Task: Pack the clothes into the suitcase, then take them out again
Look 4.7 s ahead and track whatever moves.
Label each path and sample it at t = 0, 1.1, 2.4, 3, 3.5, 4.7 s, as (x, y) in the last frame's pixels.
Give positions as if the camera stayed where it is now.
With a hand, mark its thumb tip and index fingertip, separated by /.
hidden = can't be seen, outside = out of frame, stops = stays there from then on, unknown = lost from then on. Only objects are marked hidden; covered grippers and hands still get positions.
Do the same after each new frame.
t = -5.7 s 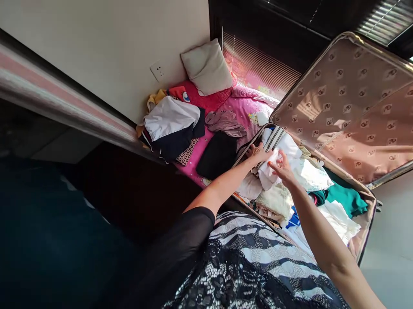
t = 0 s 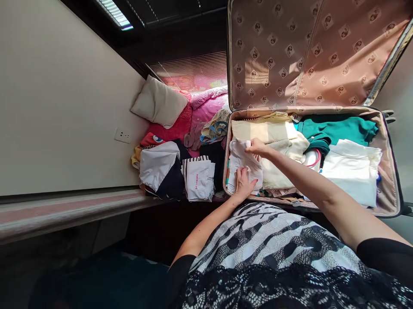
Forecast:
white and beige folded clothes: (245, 165) (262, 131) (209, 135) (200, 172) (197, 175) (197, 175)
red-and-white striped shirt: hidden (246, 147) (246, 147) (246, 147) (244, 145) (244, 133)
left hand: (256, 181)/(249, 169) (246, 150)/(254, 130) (179, 146)/(186, 142) (204, 194)/(199, 184) (251, 163)/(248, 152) (243, 154)/(247, 140)
right hand: (243, 151)/(248, 148) (283, 136)/(280, 131) (229, 120)/(221, 118) (208, 162)/(200, 159) (275, 163)/(273, 160) (243, 127)/(241, 124)

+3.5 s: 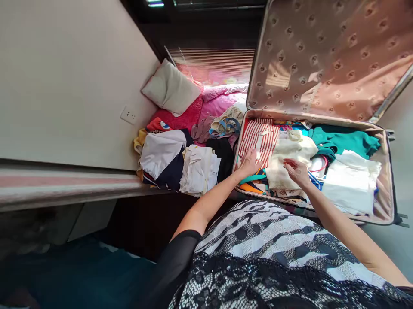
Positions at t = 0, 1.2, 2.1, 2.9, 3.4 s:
red-and-white striped shirt: (259, 142) (263, 131) (200, 173) (190, 169) (195, 167)
left hand: (262, 162)/(259, 151) (257, 151)/(262, 138) (204, 192)/(207, 178) (203, 189)/(202, 176) (212, 178)/(211, 170)
right hand: (285, 165)/(282, 162) (260, 125)/(258, 122) unknown

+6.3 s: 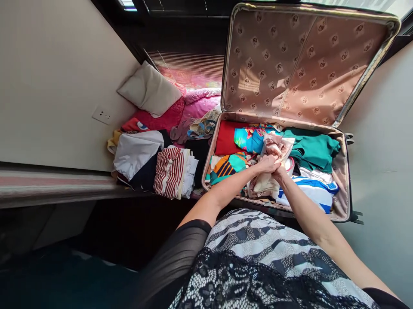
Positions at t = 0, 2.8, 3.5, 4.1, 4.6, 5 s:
cream folded garment: hidden (250, 149) (101, 156) (123, 174) (164, 169) (164, 169)
dark green garment: (314, 151) (266, 163) (158, 146) (156, 163) (145, 162) (145, 162)

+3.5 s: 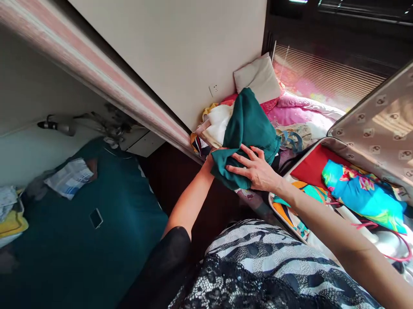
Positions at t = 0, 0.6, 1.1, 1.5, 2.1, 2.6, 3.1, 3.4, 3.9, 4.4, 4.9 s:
cream folded garment: (217, 125) (208, 143) (237, 157) stops
dark green garment: (247, 136) (227, 145) (220, 139) stops
hair dryer with red cord: (384, 239) (384, 239) (384, 239) (384, 239) (386, 241) (385, 240) (412, 269) outside outside (330, 68) (298, 126)
right hand: (242, 177)/(224, 170) (236, 169)/(222, 161) (315, 215)/(314, 199) (407, 280)/(401, 266) (348, 231)/(352, 224) (353, 226)/(358, 220) (379, 256)/(373, 242) (383, 285)/(369, 267) outside (332, 203)/(328, 188) (329, 239)/(325, 227)

